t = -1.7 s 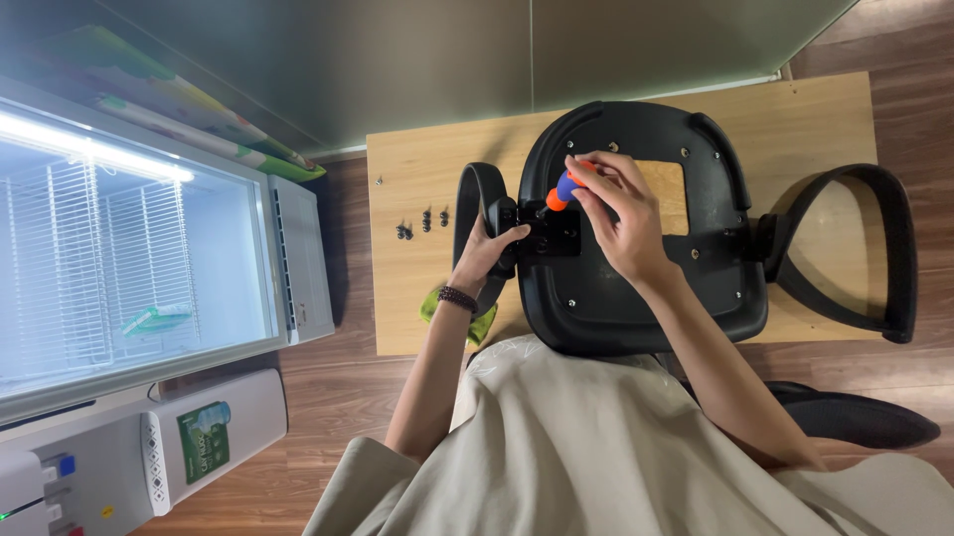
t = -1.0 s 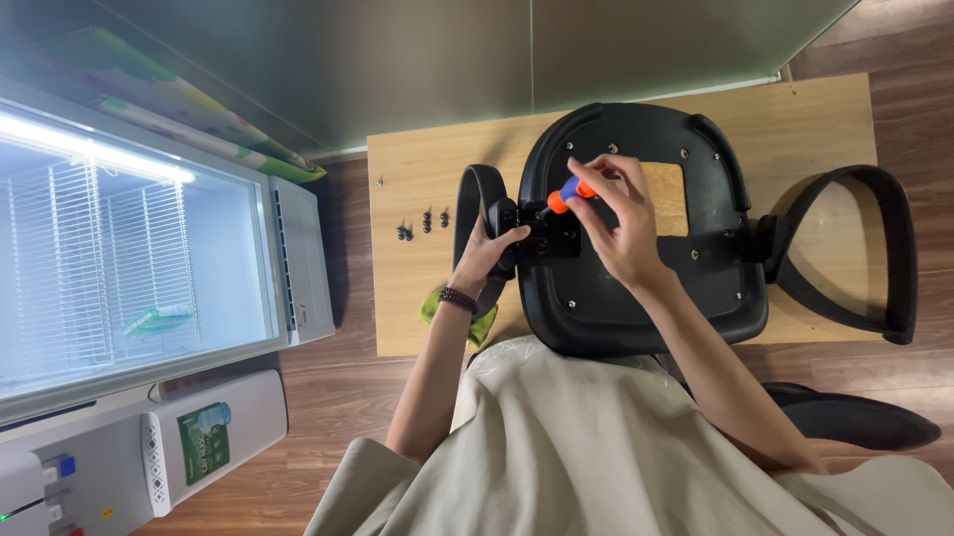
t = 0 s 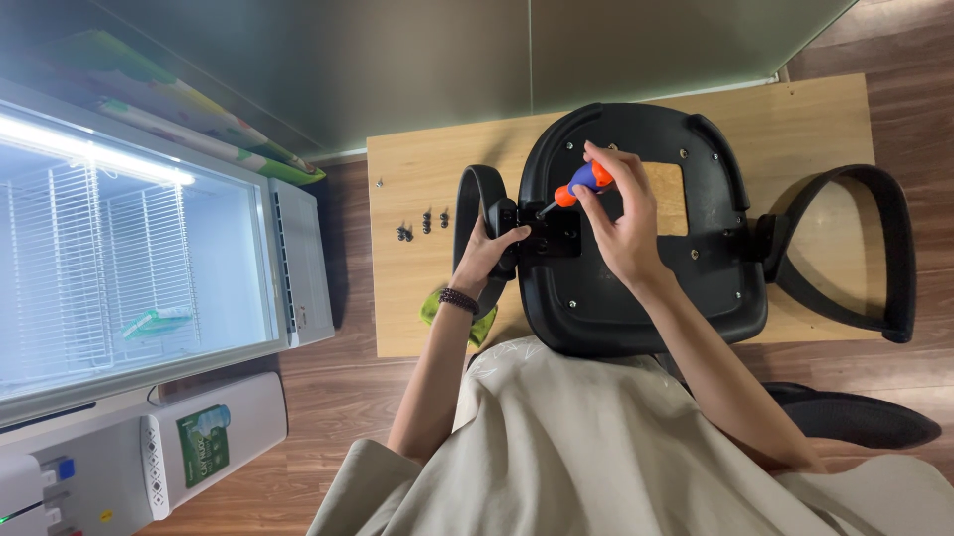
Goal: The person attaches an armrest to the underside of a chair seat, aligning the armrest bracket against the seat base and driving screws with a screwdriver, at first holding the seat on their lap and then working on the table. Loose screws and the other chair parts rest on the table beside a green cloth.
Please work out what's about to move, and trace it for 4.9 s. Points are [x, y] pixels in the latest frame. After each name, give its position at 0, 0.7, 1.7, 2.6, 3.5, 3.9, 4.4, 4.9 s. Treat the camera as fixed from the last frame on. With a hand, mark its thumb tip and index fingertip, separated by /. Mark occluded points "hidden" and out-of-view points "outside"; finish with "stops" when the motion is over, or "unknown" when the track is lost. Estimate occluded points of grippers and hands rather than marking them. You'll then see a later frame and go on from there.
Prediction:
orange and blue screwdriver: [574, 188] [570, 186] [560, 187] [562, 185] [561, 187] [566, 186] [552, 188] [561, 186]
right hand: [580, 187]/[588, 147] [584, 185]/[595, 126] [570, 188]/[574, 136] [573, 185]/[577, 131] [557, 183]/[568, 141] [557, 182]/[577, 141] [560, 190]/[560, 151] [569, 182]/[582, 159]

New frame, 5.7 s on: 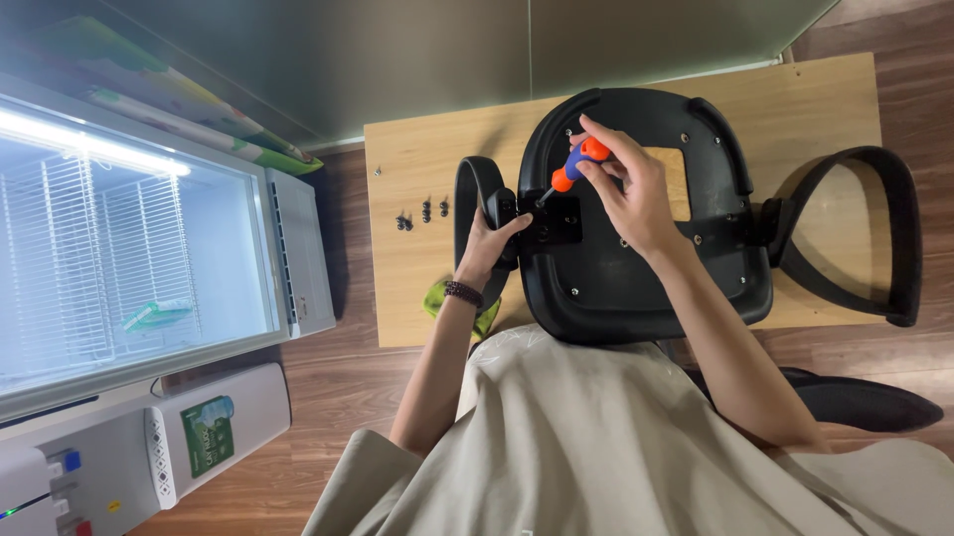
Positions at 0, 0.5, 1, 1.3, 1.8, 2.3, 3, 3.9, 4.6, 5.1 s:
orange and blue screwdriver: [571, 171] [574, 180] [571, 182] [577, 186] [572, 185] [560, 186] [560, 177] [574, 181] [599, 190] [624, 199]
small black screw: [443, 211] [443, 211] [443, 211] [443, 211] [443, 211] [443, 211] [443, 211] hidden [447, 216] [569, 192]
left hand: [528, 219]/[506, 198] [532, 222]/[507, 200] [533, 220]/[502, 205] [533, 221]/[501, 203] [533, 220]/[502, 201] [533, 221]/[501, 201] [532, 220]/[502, 205] [454, 199]/[458, 209] [451, 216]/[443, 211] [552, 192]/[553, 190]
right hand: [580, 161]/[582, 117] [574, 176]/[585, 149] [565, 176]/[591, 152] [577, 181]/[602, 161] [566, 188]/[578, 136] [557, 197]/[551, 161] [555, 183]/[558, 133] [576, 183]/[574, 152] [608, 192]/[610, 154] [599, 178]/[598, 164]

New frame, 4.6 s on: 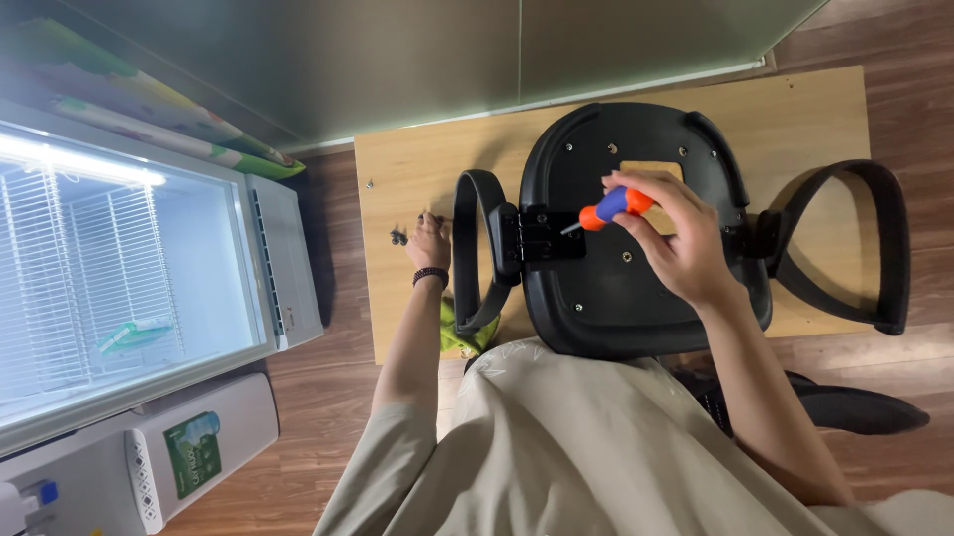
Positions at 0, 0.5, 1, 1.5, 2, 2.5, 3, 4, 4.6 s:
orange and blue screwdriver: [604, 211] [625, 214] [615, 224] [612, 234] [612, 237] [616, 240] [610, 242] stops
small black screw: [438, 225] [570, 209] [582, 222] [580, 237] stops
left hand: [442, 225]/[433, 220] [551, 207]/[551, 205] [532, 215]/[507, 193] [505, 219]/[509, 230] [512, 225]/[521, 240] [520, 228]/[525, 231] stops
right hand: [613, 214]/[615, 175] [599, 194]/[597, 179] [582, 226]/[586, 214] [583, 239]/[587, 229] [588, 238]/[592, 227] [589, 242]/[592, 230] [578, 243]/[595, 236] [584, 245]/[587, 235] [574, 237]/[593, 236]

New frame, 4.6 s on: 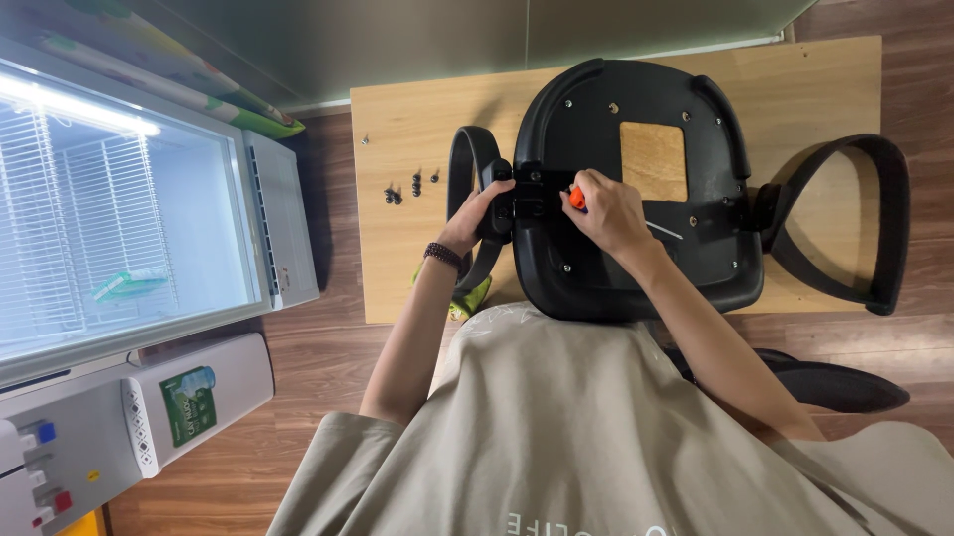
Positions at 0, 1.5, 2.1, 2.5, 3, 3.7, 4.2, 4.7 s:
orange and blue screwdriver: [593, 205] [595, 198] [640, 144] [628, 158] [626, 169] [625, 169] [626, 165] [609, 173]
right hand: [560, 196]/[580, 195] [560, 199]/[582, 192] [646, 125]/[670, 110] [628, 139]/[652, 122] [613, 156]/[642, 142] [612, 155]/[643, 143] [608, 149]/[642, 135] [609, 175]/[606, 139]

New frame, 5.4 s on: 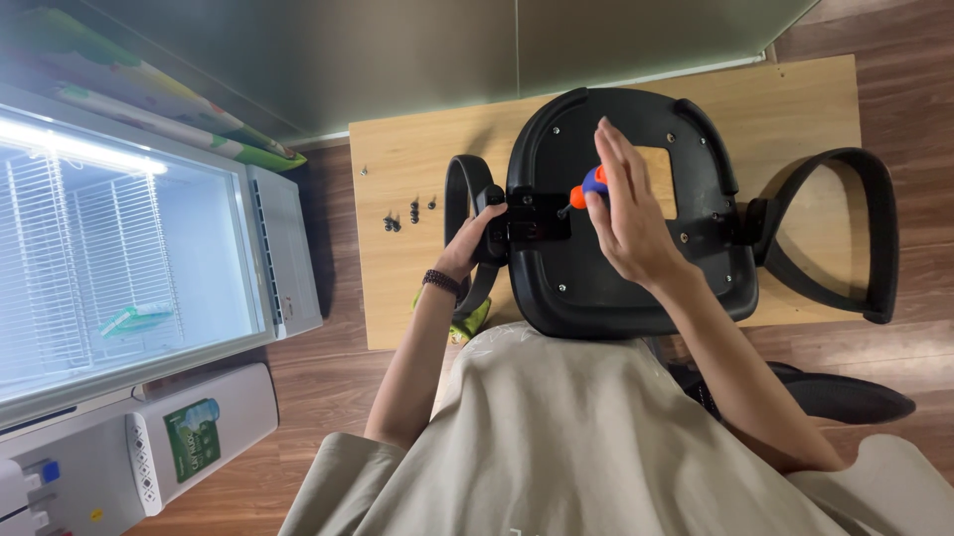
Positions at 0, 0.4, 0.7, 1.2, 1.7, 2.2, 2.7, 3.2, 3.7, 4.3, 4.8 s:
right hand: [586, 189]/[597, 134] [591, 178]/[599, 138] [588, 192]/[576, 156] [590, 183]/[608, 128] [604, 178]/[618, 115] [583, 189]/[589, 133] [567, 199]/[557, 156] [583, 181]/[576, 133] [587, 182]/[586, 136] [586, 192]/[580, 155] [584, 195]/[580, 154]

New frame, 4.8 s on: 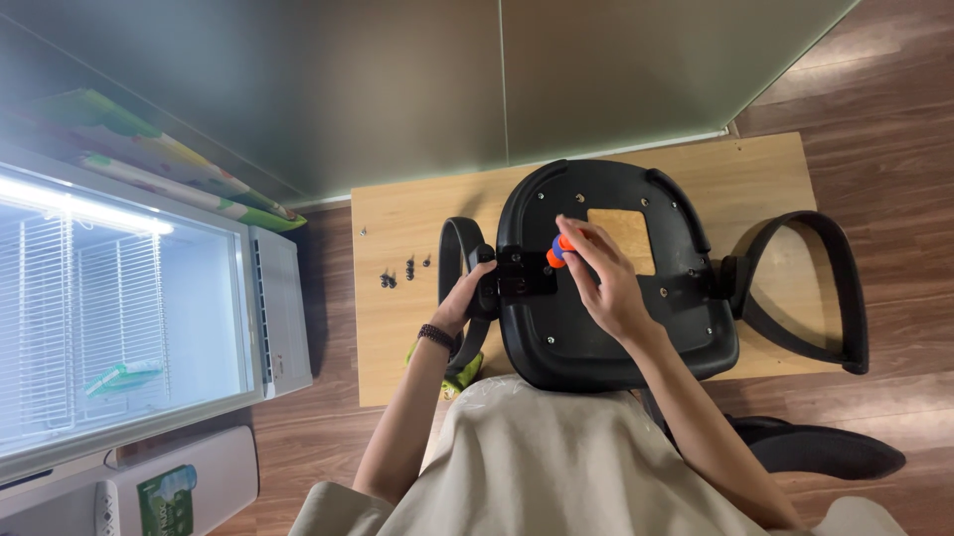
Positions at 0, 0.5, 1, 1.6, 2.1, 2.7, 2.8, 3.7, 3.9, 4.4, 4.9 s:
right hand: [565, 254]/[559, 218] [573, 249]/[565, 226] [571, 252]/[571, 218] [568, 247]/[569, 220] [562, 258]/[564, 210] [560, 260]/[563, 228] [562, 259]/[565, 226] [574, 248]/[578, 201] [572, 252]/[568, 213] [576, 253]/[576, 207] [550, 257]/[558, 212]

